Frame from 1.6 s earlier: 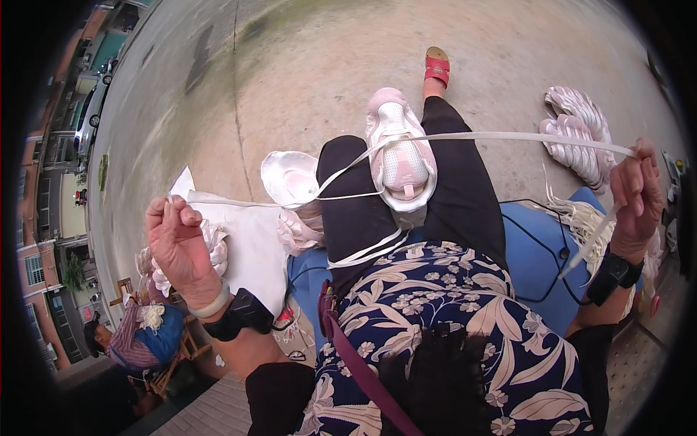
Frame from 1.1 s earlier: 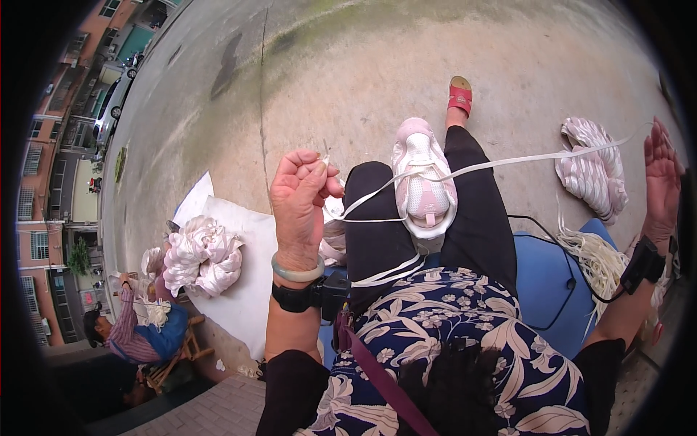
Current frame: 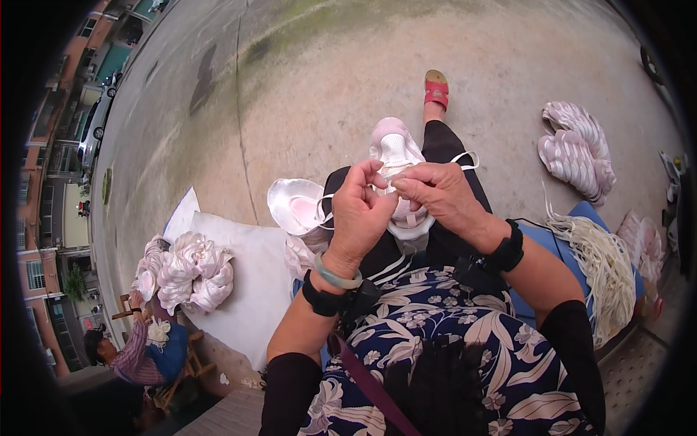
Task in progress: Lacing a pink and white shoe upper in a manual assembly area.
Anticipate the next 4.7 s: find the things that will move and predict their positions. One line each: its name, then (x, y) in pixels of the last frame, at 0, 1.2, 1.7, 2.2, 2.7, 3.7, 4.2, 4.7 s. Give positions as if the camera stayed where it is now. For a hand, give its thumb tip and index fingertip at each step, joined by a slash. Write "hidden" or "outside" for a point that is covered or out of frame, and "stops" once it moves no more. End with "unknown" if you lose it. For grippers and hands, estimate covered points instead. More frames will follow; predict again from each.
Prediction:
white shoelace: (393, 179) (405, 198) (405, 186) (412, 187) (415, 187) (432, 175) (404, 170) (409, 168)
left hand: (394, 190)/(380, 163) (450, 239)/(437, 246) (462, 234)/(445, 240) (461, 262)/(469, 252) (478, 263)/(482, 257) (407, 301)/(387, 284) (294, 190)/(296, 202) (378, 175)/(384, 161)
right hand: (399, 182)/(394, 188) (401, 143)/(418, 142) (383, 149)/(403, 141) (395, 135)/(410, 145) (414, 159)/(415, 159) (468, 204)/(479, 200) (503, 176)/(508, 171) (444, 177)/(440, 168)

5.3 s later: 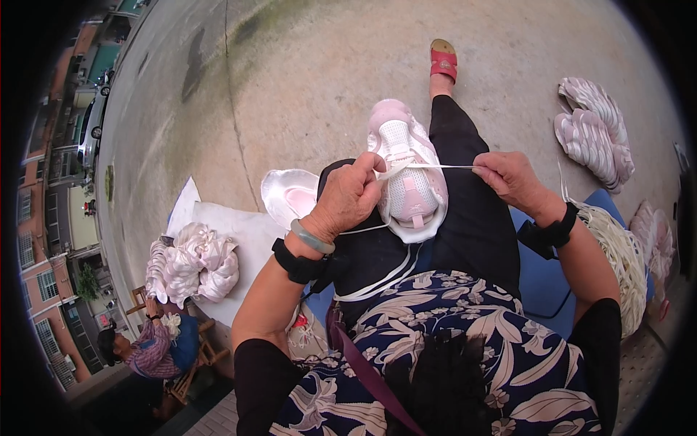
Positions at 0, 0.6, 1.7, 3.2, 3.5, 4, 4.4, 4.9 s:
white shoelace: (416, 166) (407, 163) (407, 164) (399, 165) (400, 163) (384, 159) (382, 157) (375, 162)
left hand: (375, 183)/(377, 172) (285, 220)/(285, 209) (377, 179)/(380, 197) (373, 167)/(370, 165) (368, 163)/(368, 161) (371, 164)/(369, 160) (382, 158)/(373, 153) (389, 188)/(381, 171)
right hand: (478, 171)/(480, 169) (576, 166)/(577, 163) (439, 176)/(440, 183) (421, 163)/(430, 162) (424, 179)/(427, 174) (411, 181)/(402, 166) (411, 181)/(402, 164) (401, 181)/(400, 175)

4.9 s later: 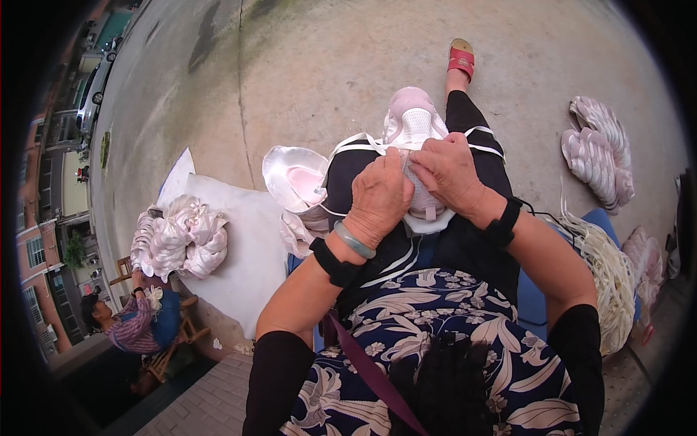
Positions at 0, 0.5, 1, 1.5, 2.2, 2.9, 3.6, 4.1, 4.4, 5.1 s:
white shoelace: (392, 147) (390, 147) (423, 156) (429, 154) (426, 156) (443, 147) (439, 147) (441, 155) (420, 159) (420, 158)
left hand: (404, 176)/(397, 158) (397, 170)/(402, 151) (395, 175)/(400, 150) (390, 155)/(381, 146) (387, 127)/(395, 152) (428, 158)/(428, 151) (430, 163)/(428, 152) (427, 167)/(427, 162) (276, 211)/(275, 211) (382, 174)/(375, 161)
right hand: (417, 170)/(416, 165) (406, 161)/(411, 159) (516, 198)/(522, 203) (533, 210)/(537, 197) (474, 190)/(474, 186) (442, 189)/(455, 148) (449, 167)/(445, 153) (448, 179)/(447, 157) (451, 178)/(450, 155) (440, 172)/(457, 141)

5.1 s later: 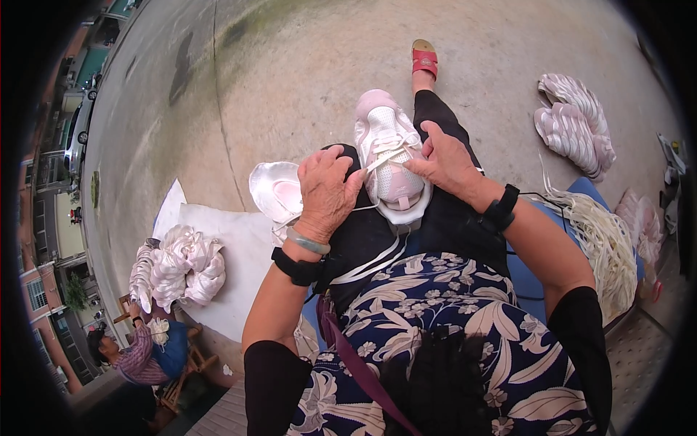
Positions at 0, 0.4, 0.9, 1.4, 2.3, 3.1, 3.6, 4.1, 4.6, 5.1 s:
left hand: (356, 172)/(348, 162) (342, 211)/(336, 212) (321, 180)/(316, 187) (283, 194)/(282, 187) (359, 189)/(362, 196) (365, 154)/(367, 161) (370, 162)/(369, 170) (375, 151)/(368, 155) (385, 178)/(376, 156) (376, 172)/(377, 156)
right hand: (410, 163)/(423, 133) (416, 164)/(423, 128) (432, 153)/(435, 148) (499, 154)/(499, 150) (444, 164)/(447, 183) (424, 143)/(421, 145) (415, 153)/(420, 154) (422, 152)/(431, 150) (396, 167)/(397, 165) (401, 167)/(402, 167)

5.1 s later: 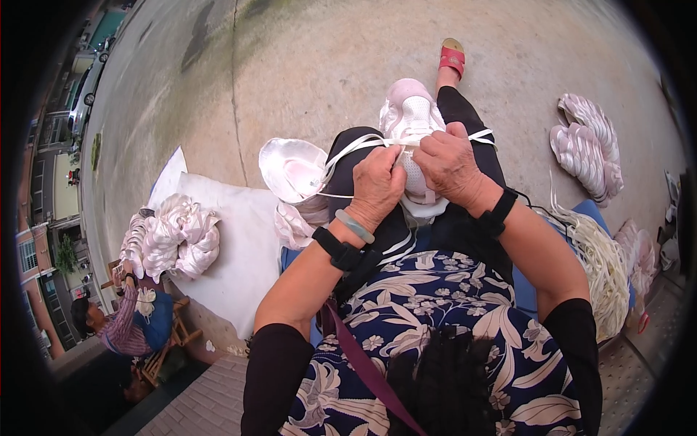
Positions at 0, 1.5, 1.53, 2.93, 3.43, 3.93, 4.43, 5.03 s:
white shoelace: (401, 142) (427, 155) (427, 155) (446, 147) (408, 152) (418, 147) (419, 145) (416, 162)
left hand: (397, 164)/(400, 148) (398, 170)/(392, 155) (398, 169)/(393, 154) (435, 161)/(434, 151) (239, 231)/(237, 229) (391, 161)/(380, 156) (415, 174)/(406, 176) (369, 204)/(369, 207)
right hand: (423, 163)/(425, 162) (527, 175)/(529, 180) (527, 181)/(529, 186) (443, 169)/(448, 140) (445, 170)/(454, 143) (442, 149)/(445, 144) (441, 136)/(437, 132) (448, 154)/(445, 149)

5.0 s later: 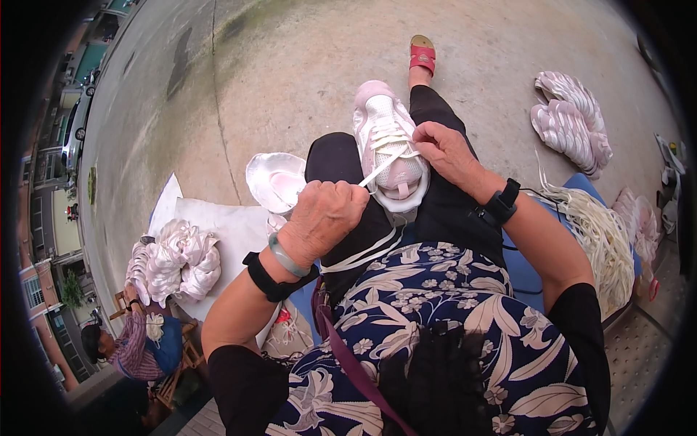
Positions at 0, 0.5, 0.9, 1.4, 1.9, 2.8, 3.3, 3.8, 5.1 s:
white shoelace: (390, 156) (392, 150) (356, 160) (440, 132) (467, 141) (351, 150) (381, 145) (399, 140) (391, 135)
left hand: (349, 201)/(348, 203) (313, 179)/(316, 176) (333, 167)/(343, 152) (432, 162)/(439, 156) (439, 144)/(445, 135) (125, 199)/(123, 195) (240, 173)/(246, 165) (383, 167)/(384, 163) (382, 162)/(383, 155)
right hand: (422, 145)/(419, 141) (438, 144)/(439, 144) (362, 147)/(361, 157) (576, 67)/(555, 54) (607, 122)/(596, 110) (596, 142)/(591, 133) (556, 134)/(550, 127) (449, 141)/(445, 144) (414, 161)/(409, 149)

